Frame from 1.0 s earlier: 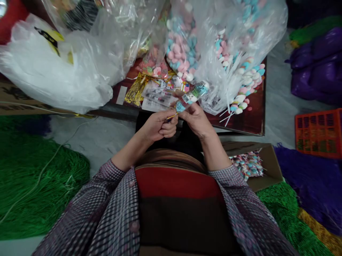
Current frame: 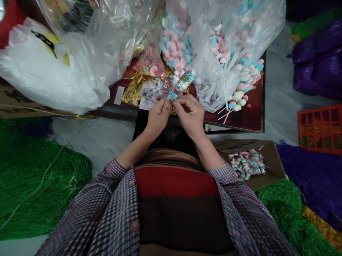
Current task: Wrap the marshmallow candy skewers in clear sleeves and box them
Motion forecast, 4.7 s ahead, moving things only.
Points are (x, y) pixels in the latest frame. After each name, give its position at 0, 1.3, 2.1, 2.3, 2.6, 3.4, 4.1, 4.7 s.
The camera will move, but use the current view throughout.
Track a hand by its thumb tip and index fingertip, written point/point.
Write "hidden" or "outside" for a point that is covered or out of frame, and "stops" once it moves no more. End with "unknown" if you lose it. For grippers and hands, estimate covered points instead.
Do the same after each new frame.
wrapped blue and white marshmallow skewer: (181, 85) (173, 95) (277, 150) hidden hidden hidden hidden hidden
clear printed candy sleeve: hidden hidden hidden hidden hidden (181, 92) (195, 97) (196, 109)
left hand: (172, 99)/(169, 110) (173, 90)/(174, 111) (181, 111)/(187, 107) (165, 94)/(163, 97) (171, 83)/(166, 87) (179, 87)/(177, 89) (193, 94)/(183, 97) (194, 101)/(181, 112)
right hand: (173, 102)/(173, 107) (177, 107)/(176, 110) (282, 156)/(276, 157) (276, 157)/(288, 159) unknown

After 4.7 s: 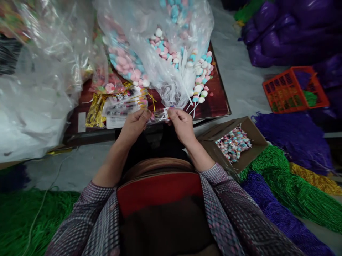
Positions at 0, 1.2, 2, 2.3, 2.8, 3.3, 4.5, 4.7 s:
pink, white and blue marshmallow skewer: (198, 90) (206, 90) (179, 111) (178, 116) (169, 127) (161, 118) (148, 113) (143, 120)
clear printed candy sleeve: (159, 116) (149, 109) (145, 118) (149, 120) (156, 129) (141, 110) (136, 95) (131, 108)
left hand: (152, 111)/(147, 122) (138, 110)/(140, 119) (128, 115)/(134, 124) (133, 117)/(137, 125) (147, 123)/(141, 132) (85, 93)/(129, 95) (140, 110)/(152, 106) (130, 91)/(143, 100)
right hand: (168, 109)/(167, 120) (209, 109)/(207, 110) (202, 120)/(200, 121) (203, 122)/(200, 122) (197, 128)/(195, 128) (183, 131)/(181, 132) (165, 134)/(162, 138) (161, 136)/(159, 140)

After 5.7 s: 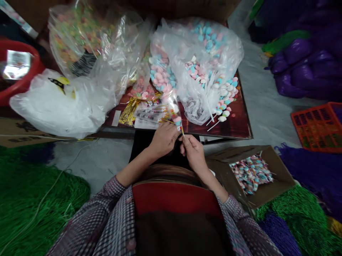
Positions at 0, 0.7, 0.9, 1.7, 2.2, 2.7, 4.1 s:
pink, white and blue marshmallow skewer: (175, 114) (172, 118) (174, 114) (200, 132) (184, 121) (180, 116) (170, 109)
clear printed candy sleeve: (172, 106) (169, 110) (173, 107) (202, 132) (187, 118) (184, 114) (171, 105)
left hand: (180, 130)/(177, 136) (183, 122)/(183, 109) (184, 124)/(185, 117) (192, 141)/(187, 144) (183, 135)/(178, 141) (173, 125)/(170, 129) (168, 116)/(167, 127)
right hand: (182, 136)/(178, 140) (179, 136)/(175, 142) (176, 136)/(172, 143) (189, 129)/(190, 128) (185, 129)/(183, 120) (174, 118)/(175, 119) (171, 124)/(169, 126)

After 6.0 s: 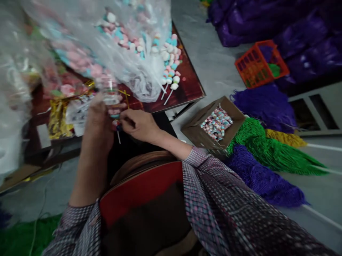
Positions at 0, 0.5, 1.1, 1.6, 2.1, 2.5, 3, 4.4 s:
pink, white and blue marshmallow skewer: (113, 105) (90, 100) (111, 103) (176, 123) hidden hidden hidden hidden
clear printed candy sleeve: (111, 96) (85, 94) (105, 99) (176, 121) hidden hidden hidden hidden
gold twist tie: (116, 122) (102, 120) (129, 121) hidden hidden hidden hidden hidden
right hand: (121, 120)/(118, 122) (108, 117)/(105, 119) (125, 113)/(124, 118) (171, 116)/(173, 117) (219, 112)/(220, 115) (181, 108)/(180, 106) (125, 110)/(126, 111) (110, 94)/(118, 101)

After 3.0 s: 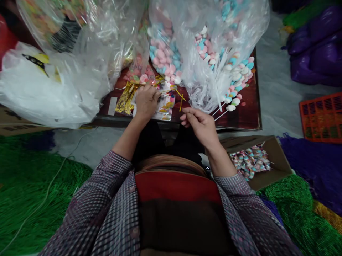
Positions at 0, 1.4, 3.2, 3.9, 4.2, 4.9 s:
clear printed candy sleeve: (163, 91) (166, 88) hidden (189, 111) (187, 109) (196, 119)
white, green and pink marshmallow skewer: (236, 102) (236, 102) (236, 101) (241, 101) (243, 101) (192, 96)
left hand: (160, 91)/(159, 96) (163, 85)/(161, 88) unknown
right hand: (184, 111)/(181, 111) (171, 90)/(174, 98) (222, 109)/(222, 110) (231, 112)/(244, 103) (245, 113)/(243, 108) (199, 113)/(196, 106)

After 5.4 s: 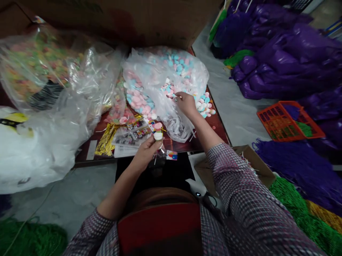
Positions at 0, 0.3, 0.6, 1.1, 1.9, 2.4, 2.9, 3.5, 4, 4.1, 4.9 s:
clear printed candy sleeve: (166, 154) (165, 154) (165, 154) (170, 164) (171, 169) (166, 161) (165, 155) (155, 149) (149, 144) (146, 145) (153, 154)
white, green and pink marshmallow skewer: (158, 136) (157, 135) (156, 136) (164, 146) (162, 152) (155, 144) (154, 140) (167, 128) (172, 136) (173, 146) (176, 160)
pink marshmallow piece: hidden (170, 97) (176, 95) (166, 128) (165, 137) (159, 128) (150, 123) (163, 106) (170, 116) (168, 131) (163, 151)
left hand: (165, 140)/(164, 139) (163, 140)/(164, 141) (162, 139)/(164, 142) (166, 147)/(168, 151) (166, 151)/(167, 155) (159, 144)/(164, 144) (154, 140)/(162, 141) (141, 139)/(150, 145) (138, 137)/(142, 145) (133, 133)/(139, 144) (147, 146)/(151, 150)
right hand: (178, 97)/(173, 95) (171, 97)/(170, 97) (176, 93)/(174, 91) (167, 126)/(163, 124) (169, 139)/(161, 136) (176, 134)/(171, 122) (166, 152)/(165, 154) (176, 143)/(172, 143) (176, 150)/(172, 150) (182, 153)/(179, 154) (193, 161)/(190, 158)

